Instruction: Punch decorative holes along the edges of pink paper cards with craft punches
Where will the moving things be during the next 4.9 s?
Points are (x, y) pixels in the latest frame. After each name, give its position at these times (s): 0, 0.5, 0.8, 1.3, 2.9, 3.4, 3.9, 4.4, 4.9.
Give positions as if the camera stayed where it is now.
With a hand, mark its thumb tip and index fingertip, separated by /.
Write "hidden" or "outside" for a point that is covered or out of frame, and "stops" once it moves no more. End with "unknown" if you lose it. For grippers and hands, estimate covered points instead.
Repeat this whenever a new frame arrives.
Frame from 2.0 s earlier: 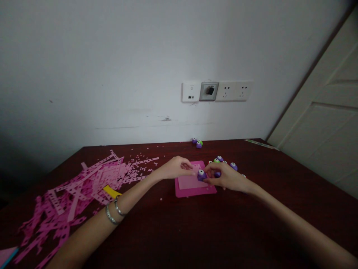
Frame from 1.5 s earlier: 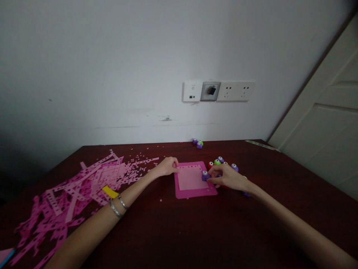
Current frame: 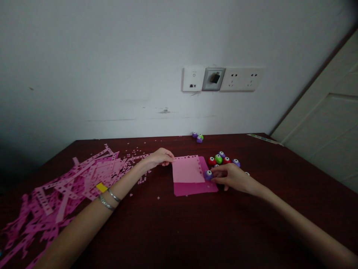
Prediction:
light pink paper card: (187, 170) (188, 170) (189, 176) (190, 175) (189, 180) (189, 180) (189, 180) (189, 180) (192, 176)
left hand: (176, 161)/(175, 162) (177, 162)/(175, 162) (180, 164)/(177, 163) (188, 182)/(184, 173) (212, 181)/(202, 184) (211, 182)/(201, 184) (212, 181)/(200, 183) (192, 177)/(191, 175) (191, 189)/(192, 177)
right hand: (211, 181)/(206, 176) (210, 181)/(206, 176) (210, 184)/(206, 179) (210, 185)/(206, 181) (211, 180)/(218, 184) (208, 181)/(214, 183) unknown

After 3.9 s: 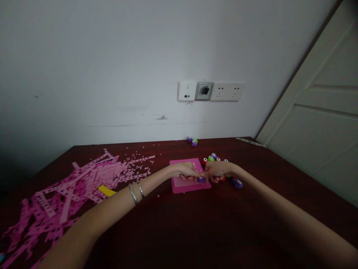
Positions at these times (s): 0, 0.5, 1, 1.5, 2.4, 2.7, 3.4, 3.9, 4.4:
purple craft punch: (201, 179) (201, 179) (201, 179) (207, 180) (220, 180) stops
left hand: (206, 179)/(196, 182) (189, 177)/(188, 174) (187, 187)/(188, 177) (187, 187)/(187, 178) (187, 187)/(187, 178) (187, 187)/(187, 178) (184, 173)/(185, 174) (181, 165)/(180, 167) (179, 166)/(180, 168)

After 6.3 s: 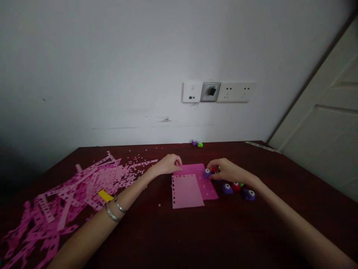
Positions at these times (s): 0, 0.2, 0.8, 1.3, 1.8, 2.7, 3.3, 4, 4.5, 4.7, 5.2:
light pink paper card: (187, 191) (187, 191) (188, 194) (187, 188) (189, 189) (191, 190) (190, 189) (191, 189) (192, 192) (192, 191) (195, 192)
left hand: (182, 171)/(182, 168) (174, 176)/(171, 175) (176, 178)/(174, 178) (177, 173)/(176, 174) (177, 175)/(176, 176) (178, 176)/(177, 176) (177, 176)/(176, 176) (179, 176)/(177, 176) (181, 177)/(180, 179) stops

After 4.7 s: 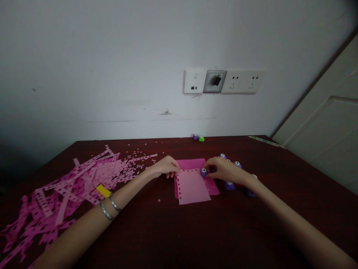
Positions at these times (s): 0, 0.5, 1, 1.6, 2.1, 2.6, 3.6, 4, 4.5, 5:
purple craft punch: (204, 173) (203, 173) (203, 173) (204, 172) (205, 174) (204, 174) (203, 172) (205, 172) (238, 152) (247, 158)
left hand: (181, 172)/(180, 174) (183, 173)/(182, 175) (185, 169)/(183, 170) (199, 162)/(191, 169) (206, 176)/(199, 176) (204, 175)/(199, 176) (204, 207)/(198, 183) (204, 212)/(198, 183) stops
right hand: (207, 175)/(203, 171) (207, 175)/(203, 171) (207, 175)/(204, 169) (202, 168)/(211, 176) (200, 172)/(213, 179) (203, 172)/(213, 178) (208, 175)/(204, 171) (208, 173)/(206, 170) (236, 154)/(236, 153) (246, 160)/(248, 161)

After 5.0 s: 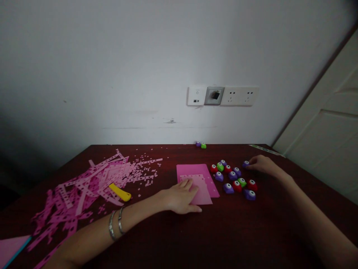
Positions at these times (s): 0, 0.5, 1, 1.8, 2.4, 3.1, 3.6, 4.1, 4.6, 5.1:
purple craft punch: (198, 144) (198, 144) (198, 144) (199, 144) (199, 142) (203, 165) (203, 167) (215, 171) (215, 177) (213, 175)
left hand: (202, 212)/(198, 187) (195, 168)/(191, 157) (198, 146)/(195, 144) (200, 146)/(197, 146) (199, 144)/(196, 143) (201, 171)/(200, 165) (201, 174)/(200, 169) (184, 177)/(182, 174) (182, 180)/(181, 177) (182, 176)/(183, 175)
right hand: (246, 167)/(249, 168) (242, 157)/(243, 158) (231, 163)/(231, 165) (230, 166)/(228, 168) (227, 164)/(226, 166) (213, 170)/(207, 162) (206, 172)/(203, 168) (219, 175)/(217, 170) (218, 180)/(216, 177) (216, 178)/(215, 175)

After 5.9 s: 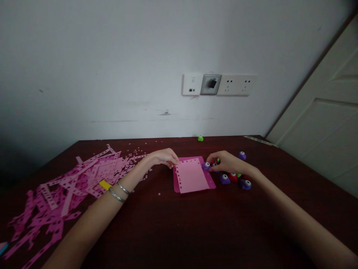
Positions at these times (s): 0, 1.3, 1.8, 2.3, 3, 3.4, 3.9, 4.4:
left hand: (178, 166)/(179, 165) (179, 167)/(179, 167) (180, 168)/(181, 167) (182, 169)/(182, 169) (202, 185)/(195, 168) (201, 189)/(196, 169) (203, 190)/(197, 168) (195, 158)/(190, 166)
right hand: (211, 169)/(207, 165) (208, 172)/(204, 168) (207, 173)/(204, 168) (206, 174)/(203, 170) (207, 174)/(203, 171) (206, 174)/(204, 172) (206, 173)/(203, 171) (202, 167)/(211, 174)

